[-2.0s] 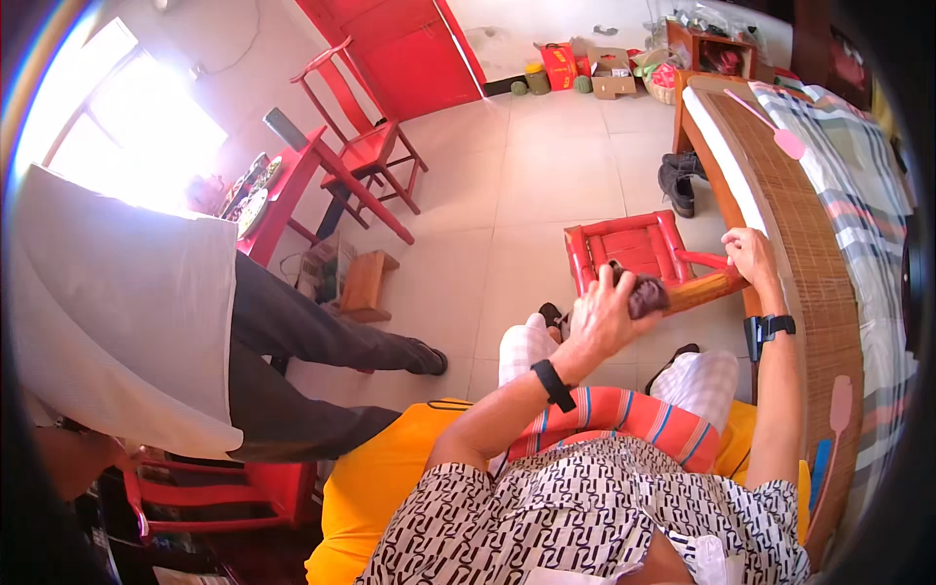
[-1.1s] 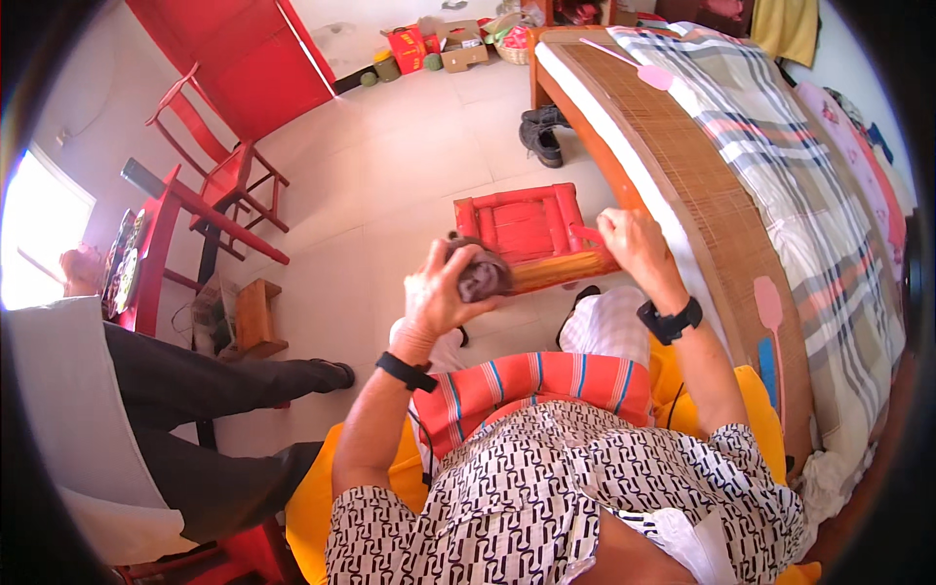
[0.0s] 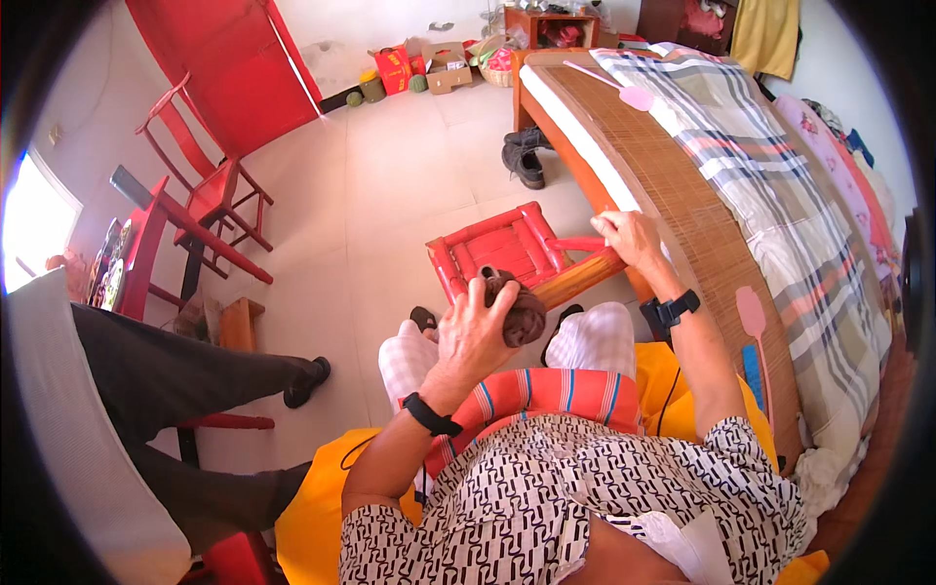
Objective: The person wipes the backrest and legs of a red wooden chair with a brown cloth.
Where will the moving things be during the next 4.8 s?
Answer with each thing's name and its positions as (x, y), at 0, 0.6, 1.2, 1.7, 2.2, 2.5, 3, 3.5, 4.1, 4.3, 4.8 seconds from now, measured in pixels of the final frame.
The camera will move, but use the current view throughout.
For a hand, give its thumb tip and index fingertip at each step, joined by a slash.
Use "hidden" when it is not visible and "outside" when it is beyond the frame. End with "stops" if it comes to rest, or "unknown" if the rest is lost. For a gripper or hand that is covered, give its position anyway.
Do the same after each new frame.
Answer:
small red wooden chair with chipped paint: (506, 256) (496, 258) (480, 273) (486, 244) (488, 237) (491, 236) (496, 237) (499, 236) (495, 237) (490, 235) (509, 240)
brown cloth: (519, 312) (435, 298) (385, 202) (434, 125) (439, 107) (435, 107) (428, 110) (426, 113) (428, 117) (423, 118) (451, 171)
left hand: (512, 337)/(515, 286) (434, 314)/(436, 271) (375, 231)/(392, 179) (431, 145)/(432, 102) (438, 126)/(437, 86) (435, 127)/(433, 86) (429, 128)/(428, 89) (429, 134)/(425, 92) (429, 138)/(426, 97) (426, 137)/(422, 98) (464, 172)/(442, 147)
right hand: (592, 221)/(599, 226) (547, 307)/(538, 271) (504, 262)/(492, 216) (531, 175)/(525, 138) (539, 155)/(539, 123) (535, 153)/(537, 123) (529, 154)/(534, 128) (527, 156)/(531, 123) (537, 163)/(540, 137) (525, 160)/(534, 134) (522, 169)/(533, 142)

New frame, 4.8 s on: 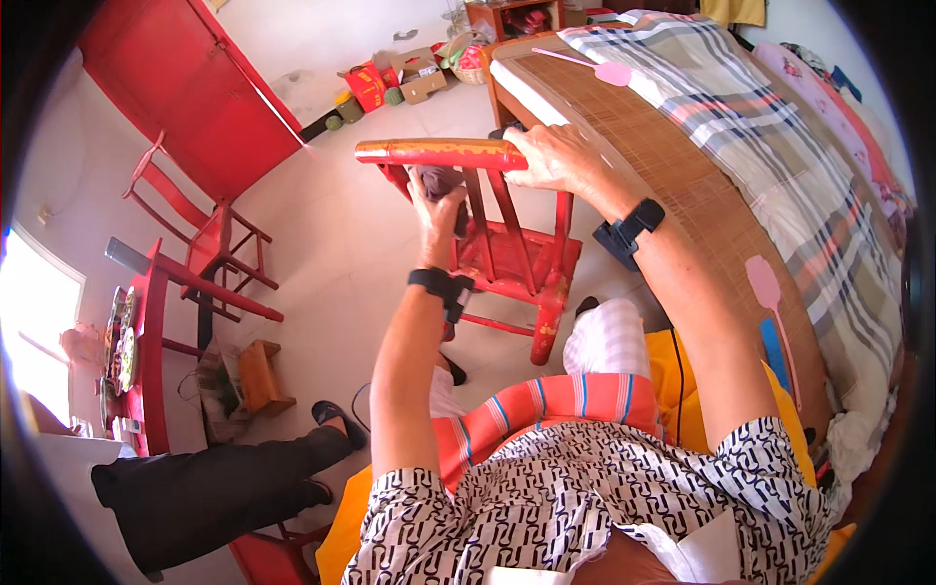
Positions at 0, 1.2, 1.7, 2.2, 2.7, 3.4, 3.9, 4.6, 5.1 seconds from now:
small red wooden chair with chipped paint: (509, 252) (509, 245) (518, 246) (528, 248) (540, 255) (513, 246) (518, 253) (495, 251) (494, 257)
brown cloth: (442, 187) (473, 289) (523, 298) (500, 263) (498, 237) (514, 294) (403, 186) (403, 125) (387, 124)
left hand: (454, 186)/(427, 164) (488, 306)/(455, 281) (534, 303)/(510, 288) (502, 269)/(493, 247) (521, 241)/(473, 215) (522, 308)/(503, 286) (432, 191)/(390, 166) (414, 134)/(387, 125) (398, 132)/(372, 128)
right hand: (511, 177)/(518, 146) (505, 194)/(514, 164) (517, 191)/(523, 163) (504, 192)/(508, 163) (512, 196)/(514, 166) (508, 190)/(511, 163) (507, 194)/(510, 162) (515, 191)/(520, 158) (518, 187)/(521, 157)

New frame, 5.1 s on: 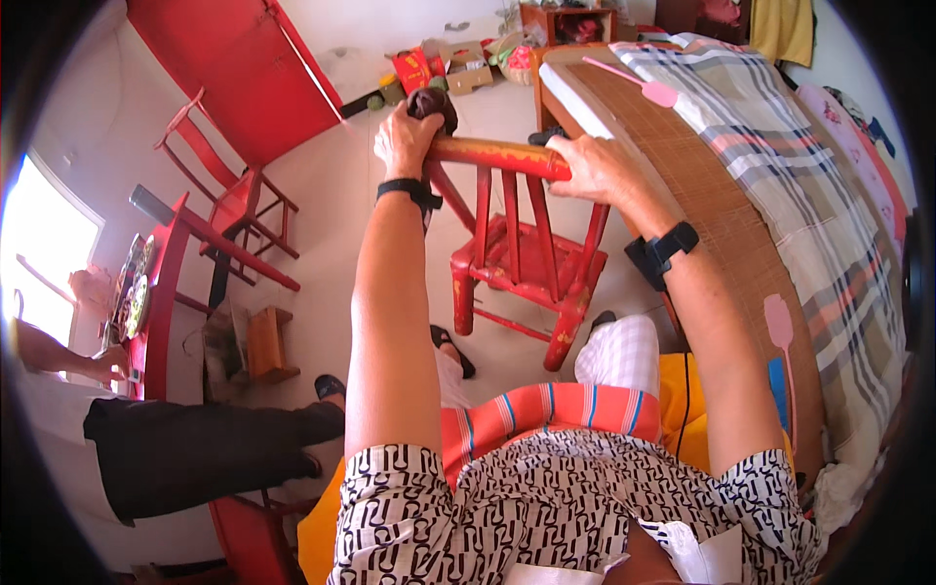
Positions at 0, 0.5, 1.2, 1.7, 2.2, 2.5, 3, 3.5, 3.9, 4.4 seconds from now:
brown cloth: (431, 108) (424, 119) (427, 125) (425, 125) (424, 124) (424, 127) (407, 198) stops
left hand: (442, 117)/(415, 110) (434, 130)/(406, 125) (437, 136)/(411, 134) stops
right hand: (556, 188)/(563, 159) (568, 188)/(567, 154) (577, 186)/(576, 156) (574, 182)/(570, 151) (575, 181)/(572, 150) (574, 186)/(569, 153) (573, 194)/(578, 159) stops

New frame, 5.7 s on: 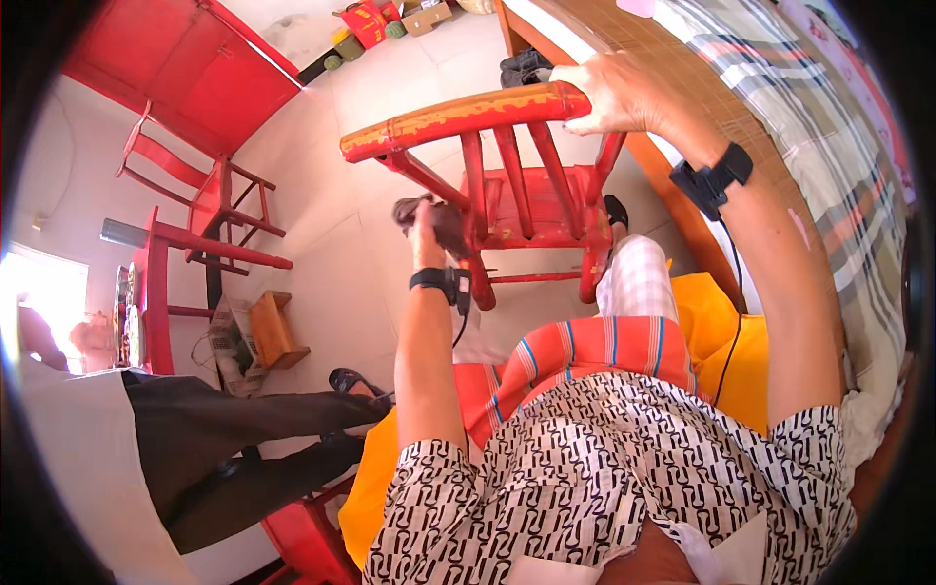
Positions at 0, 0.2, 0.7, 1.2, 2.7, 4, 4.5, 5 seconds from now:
small red wooden chair with chipped paint: (524, 197) (518, 199) (511, 188) (505, 195) (479, 204) (535, 195) stops
brown cloth: (436, 221) (453, 228) (463, 223) (453, 237) (438, 281) (546, 261) (569, 271) (560, 261)
left hand: (410, 211)/(416, 209) (468, 236)/(435, 227) (469, 223)/(453, 222) (462, 234)/(457, 234) (455, 256)/(445, 261) (551, 265)/(542, 258) (566, 277)/(554, 274) (542, 271)/(536, 264)
right hand: (564, 121)/(548, 83) (572, 127)/(566, 92) (585, 144)/(575, 97) (590, 153)/(572, 100) (526, 130)/(532, 93) (514, 114)/(519, 93) stops

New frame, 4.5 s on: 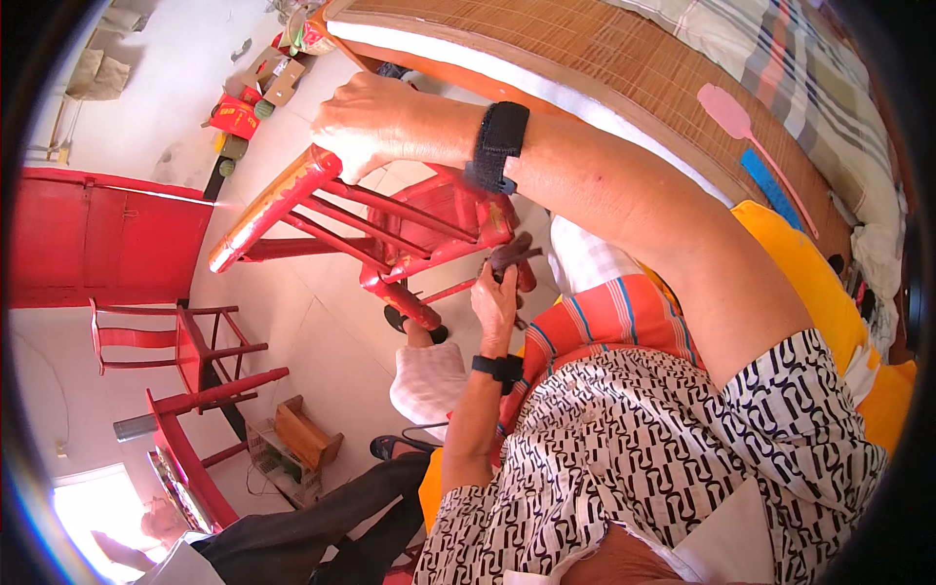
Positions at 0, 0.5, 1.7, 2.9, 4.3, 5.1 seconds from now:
small red wooden chair with chipped paint: (417, 227) (423, 225) (407, 225) (397, 239) (411, 236) (421, 233)
brown cloth: (509, 256) (496, 250) (475, 215) (452, 251) (237, 210) (243, 232)
left hand: (508, 265)/(498, 266) (484, 270)/(477, 265) (465, 215)/(455, 210) (458, 256)/(454, 239) (235, 203)/(227, 211) (235, 231)/(227, 243)
right hand: (354, 166)/(349, 143) (351, 170)/(347, 147) (354, 170)/(347, 150) (359, 176)/(353, 160) (369, 168)/(362, 146) (379, 179)/(371, 159)

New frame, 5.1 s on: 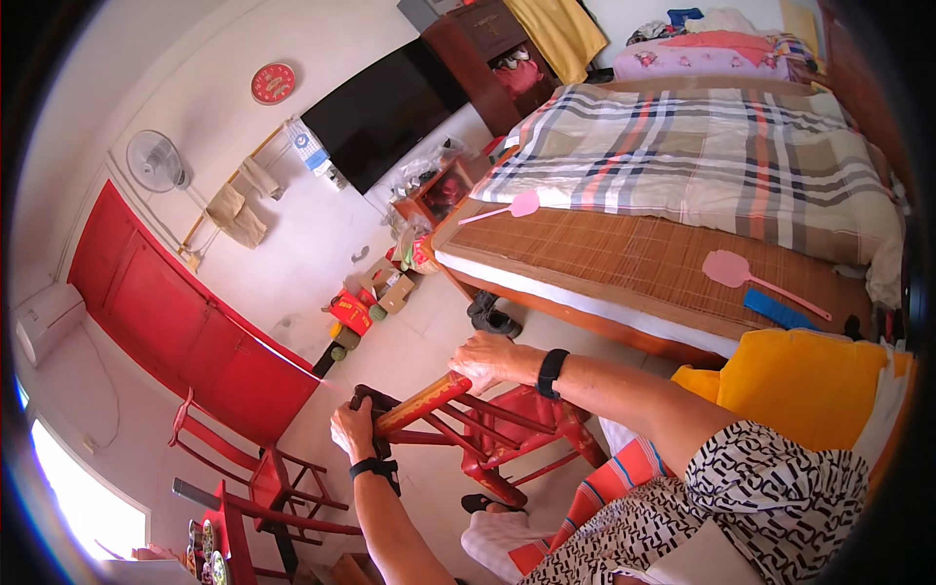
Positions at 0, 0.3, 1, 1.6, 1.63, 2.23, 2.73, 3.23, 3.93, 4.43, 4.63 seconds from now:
small red wooden chair with chipped paint: (505, 424) (503, 421) (502, 420) (494, 431) (494, 432) (494, 434) (509, 425) (489, 434) stops
brown cloth: (371, 402) (371, 400) (373, 397) (371, 402) (370, 403) (374, 391) (479, 331) (461, 357) (455, 369) (444, 379) (447, 376)
left hand: (367, 399)/(356, 406) (366, 396)/(356, 404) (367, 394)/(357, 401) (365, 400)/(356, 411) (364, 399)/(355, 410) (377, 393)/(365, 400) (493, 338)/(466, 324) (443, 355)/(441, 347) (427, 340)/(430, 346) (398, 348)/(406, 354) (388, 349)/(395, 355)
right hand: (477, 383)/(472, 370) (474, 384)/(469, 363) (478, 383)/(473, 362) (484, 401)/(471, 373) (486, 401)/(472, 373) (491, 389)/(488, 364) (496, 362)/(478, 333) (486, 374)/(477, 354) (440, 374)/(426, 335) (445, 371)/(431, 347) (447, 365)/(433, 345)

